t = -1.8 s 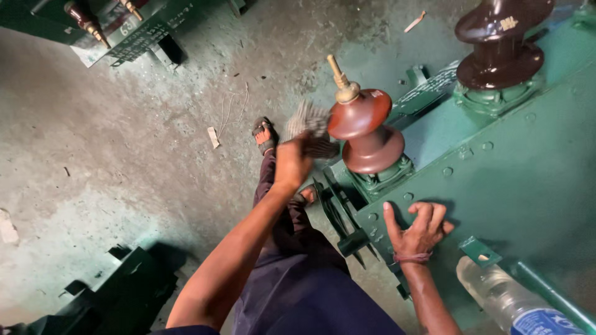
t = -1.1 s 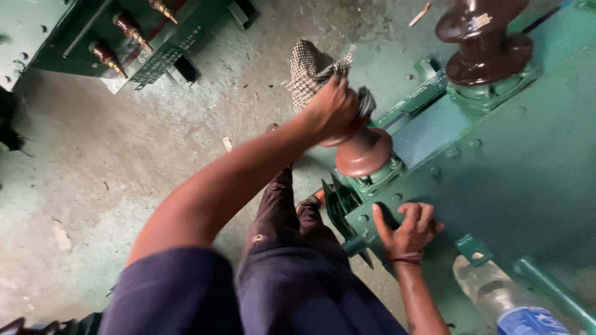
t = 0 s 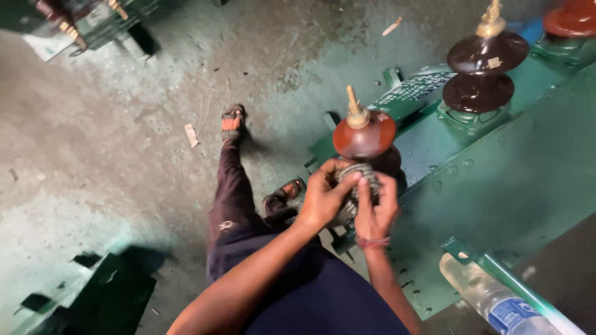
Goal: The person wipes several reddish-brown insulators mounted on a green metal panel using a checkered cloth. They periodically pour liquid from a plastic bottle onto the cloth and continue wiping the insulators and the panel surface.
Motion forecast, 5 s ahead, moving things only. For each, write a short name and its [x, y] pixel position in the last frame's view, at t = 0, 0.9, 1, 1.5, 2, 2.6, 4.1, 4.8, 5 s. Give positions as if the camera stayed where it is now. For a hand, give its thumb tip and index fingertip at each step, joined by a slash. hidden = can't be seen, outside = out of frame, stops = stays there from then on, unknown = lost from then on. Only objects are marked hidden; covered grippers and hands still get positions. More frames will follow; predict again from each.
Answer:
checkered cloth: [359, 183] [356, 154] [359, 152] [326, 147] [330, 161] [351, 152] [339, 151] [343, 151] [337, 147]
left hand: [351, 178]/[344, 173] [370, 153]/[329, 136] [374, 150]/[339, 133] [374, 153]/[344, 133] [380, 156]/[336, 137] [372, 155]/[356, 123] [366, 150]/[369, 123] [361, 143]/[332, 130] [351, 140]/[348, 146]
right hand: [363, 179]/[372, 173] [381, 142]/[395, 138] [379, 145]/[400, 139] [377, 157]/[402, 162] [385, 133]/[397, 137] [379, 136]/[403, 124] [413, 110]/[389, 124] [414, 103]/[390, 119] [415, 102]/[391, 117]

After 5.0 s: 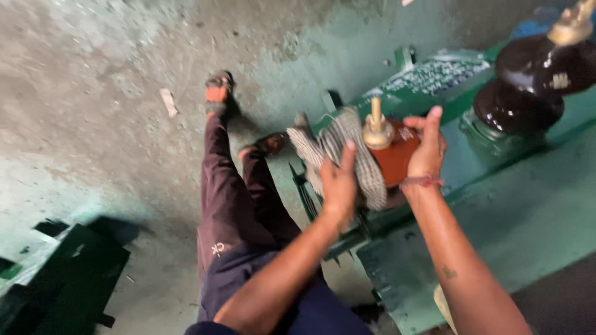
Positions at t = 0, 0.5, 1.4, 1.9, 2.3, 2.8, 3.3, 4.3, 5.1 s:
checkered cloth: [340, 154] [328, 154] [296, 135] [349, 148] [349, 135] [336, 144] [335, 127] [333, 154] [345, 180]
left hand: [359, 150]/[352, 152] [351, 135]/[356, 133] [358, 126]/[354, 135] [373, 130]/[315, 90] [370, 149]/[360, 117] [347, 148]/[327, 125] [371, 173]/[395, 147] [397, 145]/[400, 128] [330, 151]/[318, 141]
right hand: [443, 113]/[408, 124] [438, 122]/[415, 127] [448, 121]/[434, 123] [434, 126]/[431, 120] [354, 172]/[352, 168] [398, 211]/[419, 216] [391, 210]/[412, 214] [397, 208]/[415, 215] [409, 211]/[424, 219]

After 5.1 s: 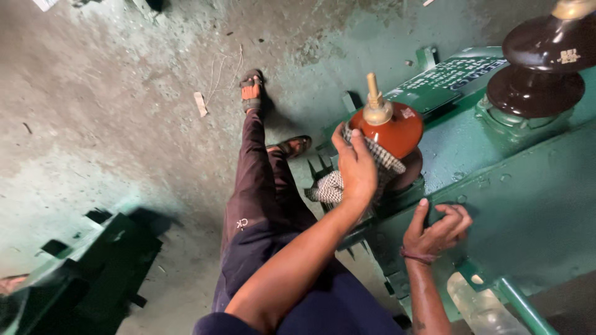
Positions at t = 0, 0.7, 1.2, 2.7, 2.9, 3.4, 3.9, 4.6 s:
checkered cloth: [359, 167] [323, 120] [385, 110] [330, 139] [325, 152] [337, 164] [341, 186] [346, 152]
left hand: [343, 138]/[332, 131] [370, 126]/[376, 120] [394, 208]/[373, 198] [367, 120]/[410, 103] [334, 104]/[355, 90] [338, 120]/[353, 112] [338, 138]/[349, 127] [342, 116]/[371, 107]
right hand: [424, 200]/[440, 208] [414, 235]/[433, 241] [403, 261]/[422, 267] [333, 142]/[395, 127] [331, 141]/[391, 126] [350, 141]/[384, 114] [339, 170]/[345, 144] [333, 122]/[370, 138]

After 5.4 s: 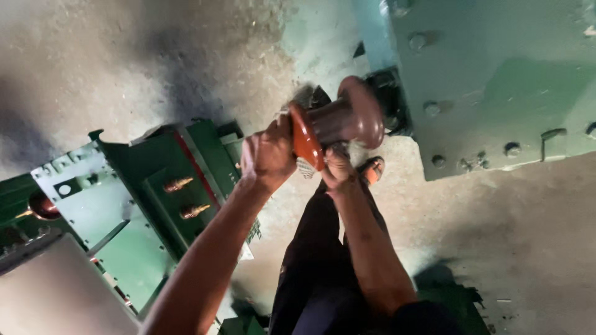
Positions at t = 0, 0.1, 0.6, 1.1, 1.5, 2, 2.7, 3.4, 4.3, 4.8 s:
checkered cloth: [317, 160] [317, 158] [380, 145] [381, 165] [348, 252] outside [460, 242] [541, 162] [523, 232] [466, 135]
left hand: [287, 144]/[286, 124] [288, 148]/[288, 122] [313, 144]/[313, 111] [300, 152]/[297, 149] [259, 298]/[249, 299] outside [504, 255]/[460, 262] unknown
right hand: [321, 144]/[310, 133] [333, 151]/[320, 146] [428, 188]/[421, 175] [449, 105]/[416, 105] [407, 196]/[381, 152] outside unknown

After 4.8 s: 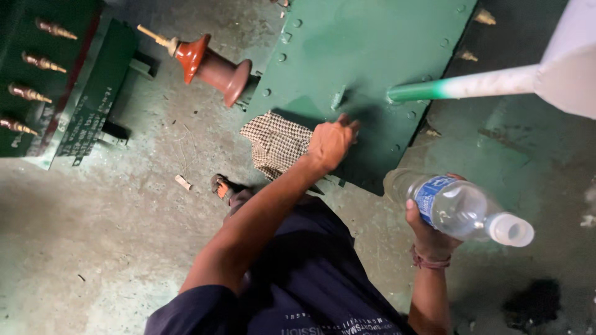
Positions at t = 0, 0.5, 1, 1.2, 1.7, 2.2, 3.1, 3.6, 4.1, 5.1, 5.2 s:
checkered cloth: [277, 144] [283, 155] [186, 197] [135, 204] [132, 260] [144, 250] [139, 235] [165, 184] [250, 162] [231, 158] [220, 154]
clear plastic bottle with blue label: [452, 207] [426, 203] [262, 210] [220, 223] [220, 246] [217, 249] [220, 230] [215, 212] [367, 214] [342, 182] [337, 185]
white bottle cap: hidden [355, 119] [355, 119] [355, 119] [355, 119] [355, 119] [355, 119] [355, 119] [355, 119] [327, 160] [323, 170]
left hand: [352, 137]/[353, 124] [272, 107]/[280, 108] [149, 184]/[171, 170] [120, 216]/[128, 185] [140, 249]/[127, 214] [146, 240]/[132, 207] [132, 220]/[125, 187] [140, 165]/[160, 155] [322, 143]/[315, 139] [322, 172]/[326, 145] [297, 192]/[332, 164]
right hand: [412, 203]/[467, 188] [391, 207]/[440, 178] [265, 225]/[265, 182] [232, 238]/[223, 191] [227, 257]/[230, 203] [222, 258]/[233, 206] [225, 235]/[235, 188] [227, 221]/[230, 180] [344, 225]/[379, 202] [329, 199]/[355, 165] [325, 207]/[346, 168]

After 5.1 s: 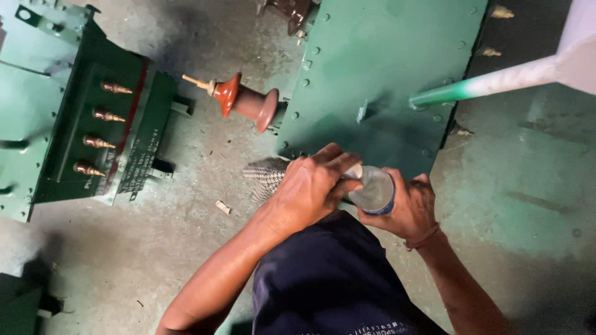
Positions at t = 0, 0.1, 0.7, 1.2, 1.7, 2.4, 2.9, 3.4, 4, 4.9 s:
checkered cloth: [267, 179] [258, 176] [243, 199] [278, 185] [232, 217] [247, 173] [227, 111] [232, 123] [223, 146] [278, 148]
clear plastic bottle with blue label: [371, 190] [366, 194] [345, 203] [393, 158] [400, 90] [399, 86] [388, 105] stops
white bottle cap: [354, 171] [350, 180] [323, 186] [433, 131] [439, 61] [453, 54] hidden hidden hidden hidden
left hand: [350, 183]/[351, 157] [329, 203]/[358, 174] [329, 201]/[318, 169] [272, 199]/[249, 158] [216, 198]/[212, 188] [229, 167]/[225, 162] [244, 120]/[247, 92] [260, 112]/[261, 85] [261, 123]/[260, 117] [282, 115]/[274, 97]
right hand: [361, 208]/[382, 173] [357, 216]/[373, 177] [339, 229]/[353, 180] [368, 184]/[382, 140] [385, 112]/[434, 74] [388, 119]/[442, 77] [351, 184]/[382, 171] [331, 170]/[346, 164] [329, 167]/[338, 161] [331, 170]/[344, 165]

